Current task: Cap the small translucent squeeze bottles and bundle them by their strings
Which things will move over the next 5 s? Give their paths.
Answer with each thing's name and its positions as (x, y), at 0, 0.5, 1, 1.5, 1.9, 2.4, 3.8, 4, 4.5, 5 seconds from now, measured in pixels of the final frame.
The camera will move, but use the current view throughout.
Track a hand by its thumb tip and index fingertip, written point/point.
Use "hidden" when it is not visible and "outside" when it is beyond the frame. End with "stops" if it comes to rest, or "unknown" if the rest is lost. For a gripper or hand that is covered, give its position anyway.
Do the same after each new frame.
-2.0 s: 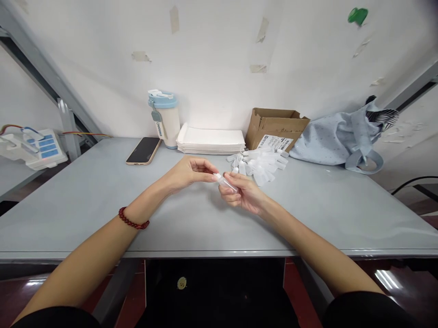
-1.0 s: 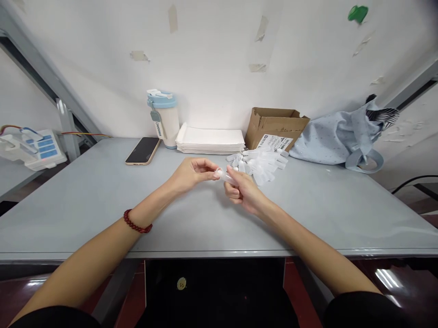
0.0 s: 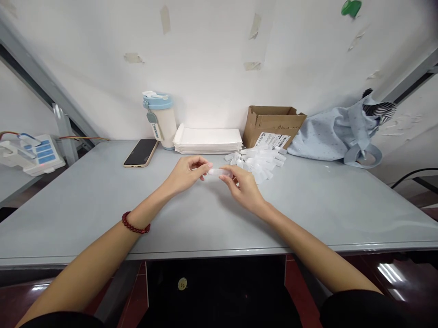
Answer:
small translucent squeeze bottle: (218, 172) (219, 175) (222, 176) (225, 175) (228, 172) (228, 172) (228, 172) stops
left hand: (215, 164)/(210, 171) (220, 169)/(210, 184) (218, 173)/(215, 180) (223, 172)/(214, 183) (215, 160)/(217, 172) (209, 158)/(210, 164) (215, 165)/(215, 174) (214, 165)/(215, 173) (215, 166)/(215, 174) (215, 168)/(213, 178)
right hand: (221, 174)/(218, 173) (222, 175)/(217, 176) (223, 169)/(224, 182) (217, 176)/(221, 180) (224, 171)/(220, 170) (223, 171)/(219, 174) (222, 172)/(219, 174) (222, 172)/(218, 175) (221, 173)/(218, 175) (221, 174)/(217, 179)

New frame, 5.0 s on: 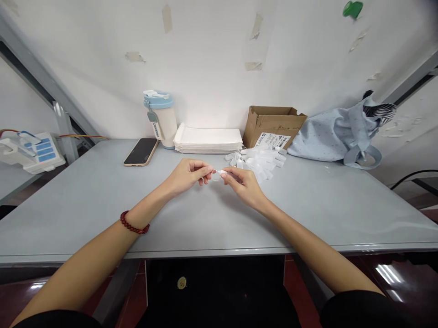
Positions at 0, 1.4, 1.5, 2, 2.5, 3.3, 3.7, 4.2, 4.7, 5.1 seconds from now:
small translucent squeeze bottle: (225, 174) (225, 179) (225, 179) (224, 178) (224, 174) (222, 179) (199, 156) (194, 163) stops
small translucent squeeze bottle: hidden hidden hidden hidden hidden hidden (232, 174) (231, 175) (237, 175) (240, 169)
left hand: (215, 168)/(213, 177) (216, 173)/(212, 180) (217, 174)/(213, 181) (218, 174)/(214, 180) (216, 167)/(211, 178) (215, 175)/(211, 183) (189, 152)/(187, 159) (185, 161)/(182, 166) (187, 158)/(184, 167) (197, 158)/(193, 170)
right hand: (221, 173)/(217, 179) (221, 177)/(220, 184) (221, 178)/(221, 186) (221, 177)/(219, 183) (221, 175)/(218, 178) (218, 179)/(214, 180) (232, 168)/(230, 164) (230, 172)/(228, 174) (236, 174)/(239, 173) (236, 172)/(238, 169)

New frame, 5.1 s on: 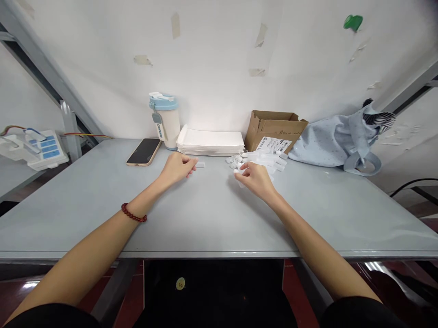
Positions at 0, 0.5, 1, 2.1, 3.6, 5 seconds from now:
small translucent squeeze bottle: (241, 171) (231, 178) (230, 174) (228, 177) stops
left hand: (199, 160)/(194, 171) (213, 168)/(216, 162) (215, 173)/(216, 173) (217, 173)/(216, 172) (218, 181)/(216, 176) (220, 180)/(217, 185)
right hand: (238, 175)/(239, 172) (228, 176)/(226, 180) (230, 173)/(225, 175) (228, 175)/(224, 176) (226, 180)/(224, 182) (226, 178)/(225, 181)

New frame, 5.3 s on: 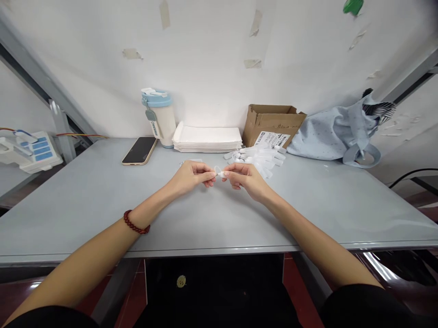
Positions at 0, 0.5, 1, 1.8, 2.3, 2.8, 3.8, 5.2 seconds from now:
small translucent squeeze bottle: (224, 175) (224, 175) (217, 174) (201, 178) (200, 173) hidden hidden hidden
small translucent squeeze bottle: hidden hidden hidden hidden (240, 164) (226, 168) (229, 170) (230, 174)
left hand: (218, 175)/(216, 180) (218, 174)/(214, 182) (207, 172)/(203, 179) (180, 168)/(173, 175) (202, 177)/(197, 178) (212, 171)/(214, 169) (218, 177)/(216, 185) (217, 176)/(215, 184)
right hand: (224, 174)/(223, 176) (222, 173)/(223, 176) (223, 170)/(223, 172) (234, 168)/(240, 165) (238, 164)/(237, 165) (230, 163)/(230, 177) (229, 162)/(238, 175) (227, 165)/(237, 177)

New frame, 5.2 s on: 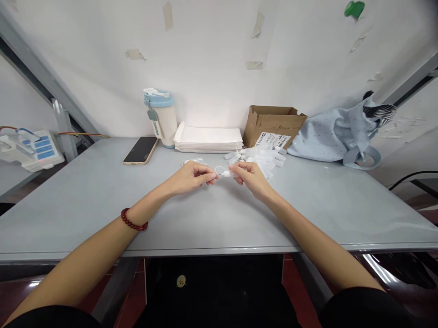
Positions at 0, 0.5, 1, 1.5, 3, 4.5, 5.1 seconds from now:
small translucent squeeze bottle: (231, 174) (230, 173) (229, 173) (228, 173) (228, 174) (227, 176) (215, 177)
left hand: (218, 176)/(215, 185) (217, 174)/(214, 184) (218, 175)/(215, 184) (218, 175)/(214, 186) (219, 176)/(216, 185) (219, 176)/(215, 186) (204, 176)/(199, 186)
right hand: (228, 165)/(238, 178) (229, 164)/(237, 177) (228, 164)/(236, 178) (226, 166)/(234, 179) (226, 167)/(232, 180) (225, 168)/(232, 181) (245, 159)/(246, 160)

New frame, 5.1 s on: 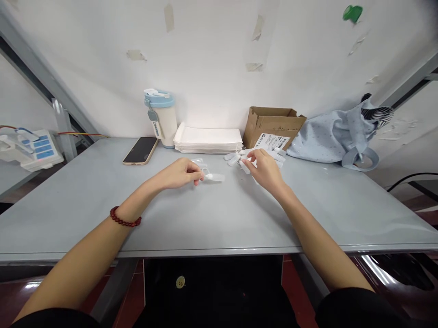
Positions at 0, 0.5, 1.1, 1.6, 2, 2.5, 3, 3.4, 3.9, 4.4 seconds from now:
small translucent squeeze bottle: (215, 178) (201, 172) (200, 170) hidden hidden hidden hidden hidden hidden hidden
small translucent squeeze bottle: hidden hidden (253, 164) (230, 169) (231, 169) (229, 168) (228, 170) (227, 171) (227, 173) (226, 176)
left hand: (204, 177)/(198, 187) (187, 175)/(179, 181) (191, 168)/(179, 175) (212, 171)/(212, 170) (208, 168)/(208, 175) (208, 168)/(205, 178) (212, 168)/(211, 173) (211, 168)/(212, 172) (211, 169)/(212, 174) (212, 173)/(211, 179)
right hand: (244, 160)/(246, 160) (255, 166)/(254, 163) (251, 165)/(251, 160) (231, 175)/(229, 168) (232, 172)/(228, 166) (233, 172)/(227, 166) (230, 173)/(226, 167) (229, 174)/(224, 169) (228, 176)/(222, 171) (227, 177)/(220, 175)

